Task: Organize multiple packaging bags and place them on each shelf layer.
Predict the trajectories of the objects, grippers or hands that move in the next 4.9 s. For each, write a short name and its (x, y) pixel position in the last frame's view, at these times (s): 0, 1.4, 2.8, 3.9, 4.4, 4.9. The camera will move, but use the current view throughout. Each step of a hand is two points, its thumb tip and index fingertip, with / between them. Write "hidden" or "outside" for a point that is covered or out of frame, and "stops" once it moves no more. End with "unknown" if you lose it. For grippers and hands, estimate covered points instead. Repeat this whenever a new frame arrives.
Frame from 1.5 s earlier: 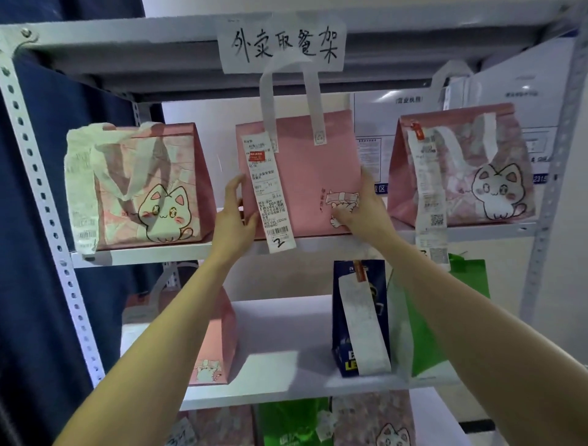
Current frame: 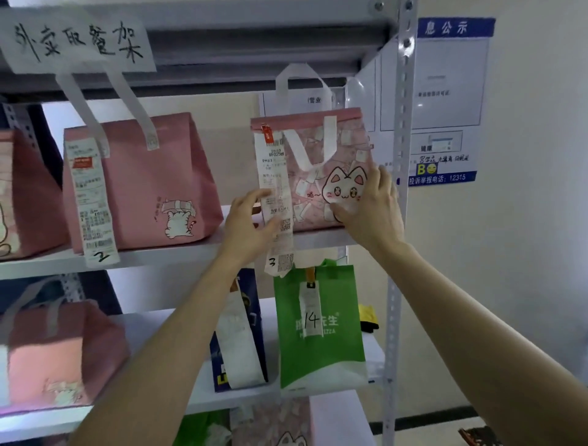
pink patterned cat bag with receipt marked 3: (311, 170) (281, 173) (288, 211) stops
blue paper bag with long white receipt: (239, 331) (239, 331) (215, 330) (123, 341) stops
green pizza bag with tag marked 14: (319, 326) (319, 326) (319, 326) (319, 326) (318, 322) (246, 329)
left hand: (280, 215)/(270, 190) (247, 225)/(230, 196) (189, 353)/(191, 352) (191, 364)/(188, 363) (290, 362)/(285, 359) (207, 372)/(204, 376)
right hand: (332, 202)/(373, 164) (339, 198)/(349, 195) (233, 369)/(243, 352) (223, 387)/(233, 370) (353, 364)/(367, 345) (290, 372)/(289, 360)

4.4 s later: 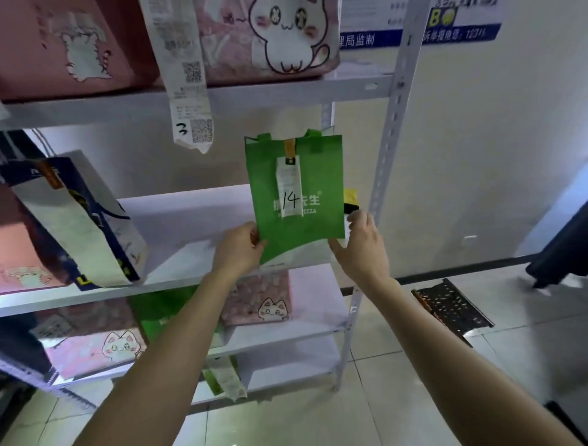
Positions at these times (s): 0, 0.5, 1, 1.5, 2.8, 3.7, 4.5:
green pizza bag with tag marked 14: (297, 200) (217, 209) (193, 211) stops
plain pink bag with short white receipt: (23, 244) (23, 244) (23, 244) (23, 244) outside (229, 416) (281, 381)
left hand: (267, 241)/(262, 239) (181, 252)/(177, 255) (142, 276)/(141, 277) (11, 323)/(7, 323) outside (177, 433)/(168, 436) (259, 398)/(252, 388)
right hand: (331, 240)/(347, 222) (268, 250)/(266, 240) (248, 275)/(253, 269) (78, 328)/(90, 319) (15, 339)/(38, 319) (281, 443)/(282, 439) (315, 397)/(314, 390)

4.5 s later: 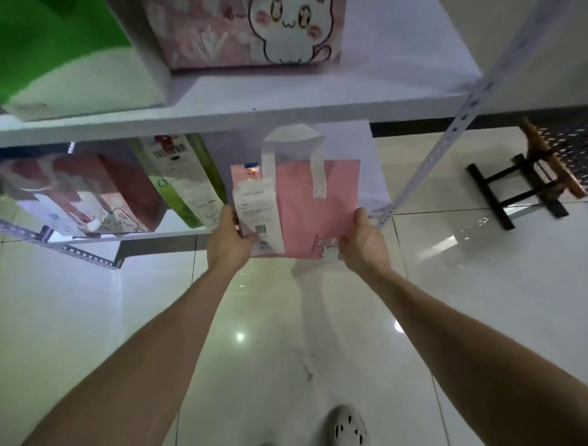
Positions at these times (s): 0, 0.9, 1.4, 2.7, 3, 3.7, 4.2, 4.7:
plain pink bag with short white receipt: (296, 209) (293, 184) stops
left hand: (255, 231)/(243, 215) (237, 294)/(233, 277) (7, 291)/(10, 271) outside outside unknown
right hand: (352, 240)/(354, 229) (315, 282)/(317, 266) (107, 260)/(126, 242) outside outside unknown

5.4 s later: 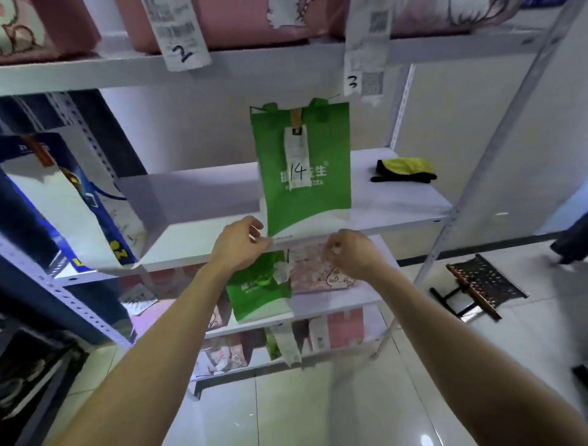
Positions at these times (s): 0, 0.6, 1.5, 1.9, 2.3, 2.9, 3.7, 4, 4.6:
green pizza bag with tag marked 14: (305, 172) (252, 176) (201, 183) stops
pink patterned cat bag with tag marked 39: (161, 303) (161, 303) (161, 303) (161, 303) (171, 298) (183, 356) (345, 216) (349, 168) (345, 177)
left hand: (273, 237)/(261, 229) (219, 231)/(216, 230) (166, 286)/(164, 285) (155, 345)/(149, 339) (148, 333)/(137, 327) (162, 403)/(139, 393) (308, 252)/(297, 234) (312, 197)/(302, 183) (326, 218)/(308, 199)
right hand: (329, 248)/(331, 254) (296, 228)/(300, 214) (247, 281)/(254, 272) (210, 334)/(217, 320) (216, 310)/(222, 296) (244, 362)/(243, 350) (383, 246)/(404, 234) (381, 196)/(408, 181) (377, 210)/(391, 195)

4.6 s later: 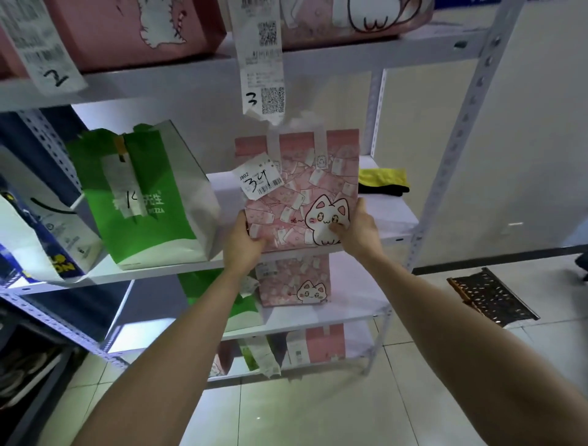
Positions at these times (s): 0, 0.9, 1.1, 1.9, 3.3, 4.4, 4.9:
blue paper bag with long white receipt: (37, 225) (37, 225) (37, 225) (37, 225) (26, 218) (61, 255) (61, 255)
green pizza bag with tag marked 14: (142, 198) (142, 198) (142, 198) (148, 197) (161, 261) stops
pink patterned cat bag with tag marked 39: (299, 191) (308, 183) stops
left hand: (275, 235)/(259, 214) (234, 266)/(225, 250) (197, 288)/(187, 276) (144, 271)/(129, 259) (43, 290)/(29, 254) (191, 369)/(189, 352) (207, 390)/(206, 375)
right hand: (333, 226)/(348, 210) (325, 256)/(328, 260) (264, 277)/(266, 277) (209, 260)/(220, 246) (86, 279)/(85, 270) (232, 350)/(234, 345) (250, 368)/(252, 361)

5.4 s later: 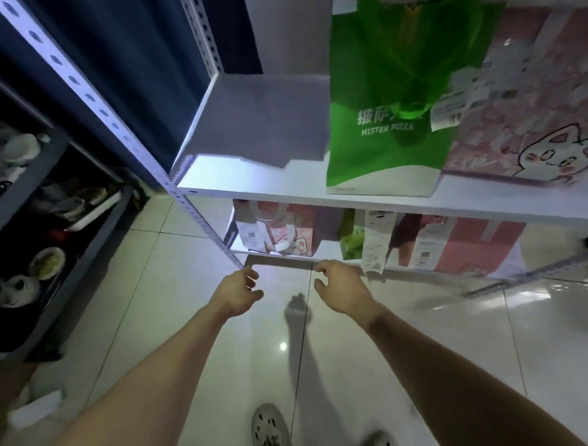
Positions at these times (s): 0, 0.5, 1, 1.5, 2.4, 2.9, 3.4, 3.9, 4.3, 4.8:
plain pink bag with short white receipt: (461, 245) (461, 245) (461, 245) (456, 248) (467, 271) stops
pink patterned cat bag with small white label: (524, 101) (524, 101) (524, 101) (524, 101) (524, 101) (528, 104) (516, 121) (507, 129) (504, 126) (519, 140)
left hand: (261, 293)/(256, 278) (293, 278)/(292, 272) (398, 272)/(399, 263) (407, 269)/(401, 246) (418, 247)/(421, 237) (425, 186)/(435, 151) (425, 181)/(416, 142) (439, 175)/(431, 150) (439, 172)/(431, 146) (394, 183)/(395, 159)
right hand: (317, 279)/(317, 269) (335, 277)/(336, 275) (443, 273)/(442, 280) (461, 265)/(486, 263) (508, 234)/(504, 250) (558, 143)/(587, 141) (582, 162)/(572, 175) (557, 167)/(563, 174) (555, 169)/(562, 167) (542, 192)/outside

